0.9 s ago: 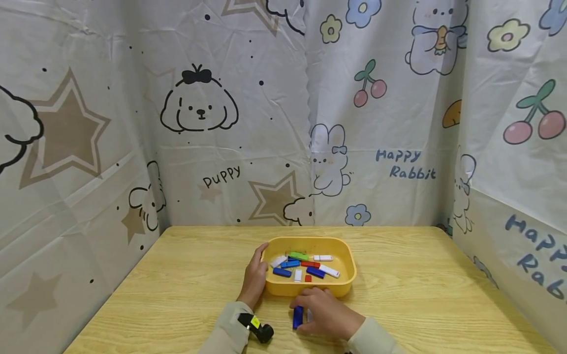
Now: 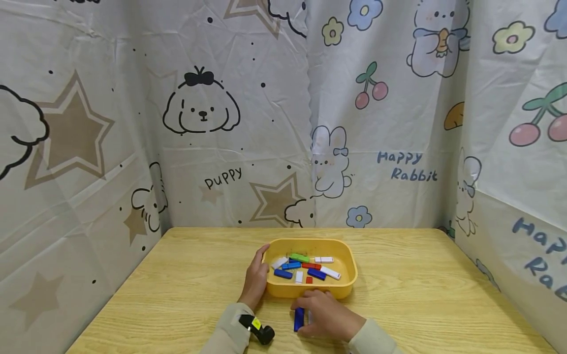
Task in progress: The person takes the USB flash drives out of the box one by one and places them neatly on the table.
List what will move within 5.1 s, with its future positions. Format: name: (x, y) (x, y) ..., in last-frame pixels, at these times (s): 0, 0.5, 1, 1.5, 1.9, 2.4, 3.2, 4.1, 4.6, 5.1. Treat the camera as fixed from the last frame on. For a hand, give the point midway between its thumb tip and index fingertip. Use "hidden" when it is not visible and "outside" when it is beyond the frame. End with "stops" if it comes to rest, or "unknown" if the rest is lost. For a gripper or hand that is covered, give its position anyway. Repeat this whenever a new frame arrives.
right hand: (288, 318) (287, 318) (285, 308) (292, 289) (301, 277) (305, 268) (304, 266) (303, 273) stops

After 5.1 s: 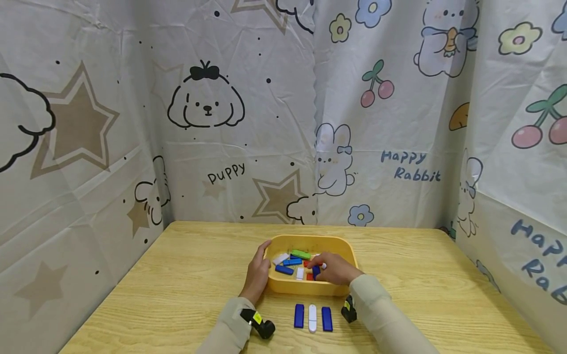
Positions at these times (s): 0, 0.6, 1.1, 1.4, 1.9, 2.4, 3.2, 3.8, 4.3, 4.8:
dark blue USB flash drive: (316, 271) (318, 274) (318, 274) (319, 272) (317, 266) (319, 259) (326, 261) (335, 281) (338, 283) (341, 299)
right hand: (305, 271) (306, 275) (307, 274) (305, 272) (305, 268) (307, 260) (314, 260) (322, 277) (327, 281) (328, 297)

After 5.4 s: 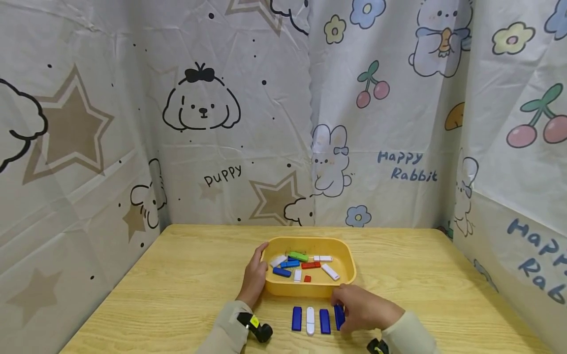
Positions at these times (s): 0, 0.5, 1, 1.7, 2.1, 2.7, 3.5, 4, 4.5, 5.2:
right hand: (328, 314) (329, 320) (329, 319) (328, 319) (327, 319) (328, 319) (328, 319) (327, 318) (326, 311) (315, 287)

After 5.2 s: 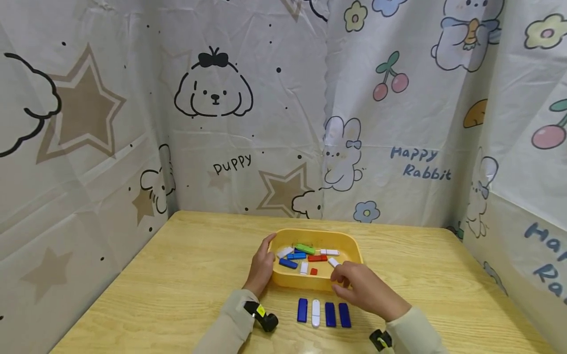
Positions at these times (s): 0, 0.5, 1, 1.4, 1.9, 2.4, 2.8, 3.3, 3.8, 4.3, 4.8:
dark blue USB flash drive: (299, 251) (299, 251) (299, 251) (299, 251) hidden hidden hidden (309, 257) (308, 262) (308, 245) (313, 246)
green USB flash drive: (305, 248) (305, 248) (305, 248) (305, 248) (301, 252) (298, 257) stops
right hand: (323, 281) (308, 262) (296, 254) (293, 249) (293, 255) (294, 256) (297, 262) (296, 258) (299, 250) (300, 241) (305, 237)

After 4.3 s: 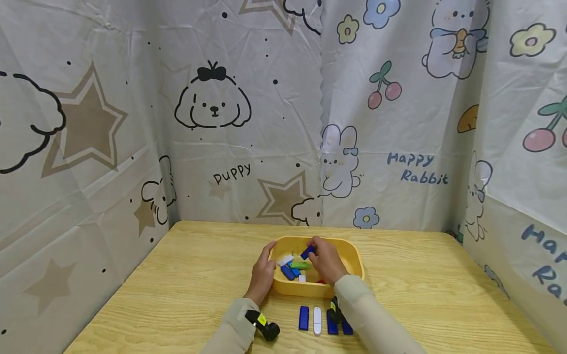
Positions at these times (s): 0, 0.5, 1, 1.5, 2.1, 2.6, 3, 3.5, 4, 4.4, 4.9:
dark blue USB flash drive: (308, 252) (312, 253) (305, 271) (296, 292) (289, 311) (288, 314) stops
right hand: (300, 248) (305, 243) (299, 259) (289, 278) (281, 295) (280, 298) (277, 301) (275, 303) (276, 305) stops

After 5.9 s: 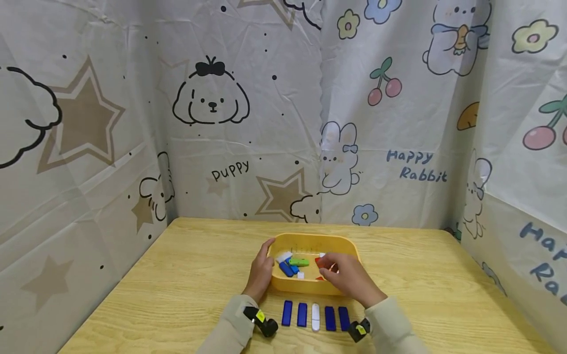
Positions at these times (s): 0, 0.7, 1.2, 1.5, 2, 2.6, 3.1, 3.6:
right hand: (312, 265) (328, 261) (323, 263) (324, 267) (325, 270) stops

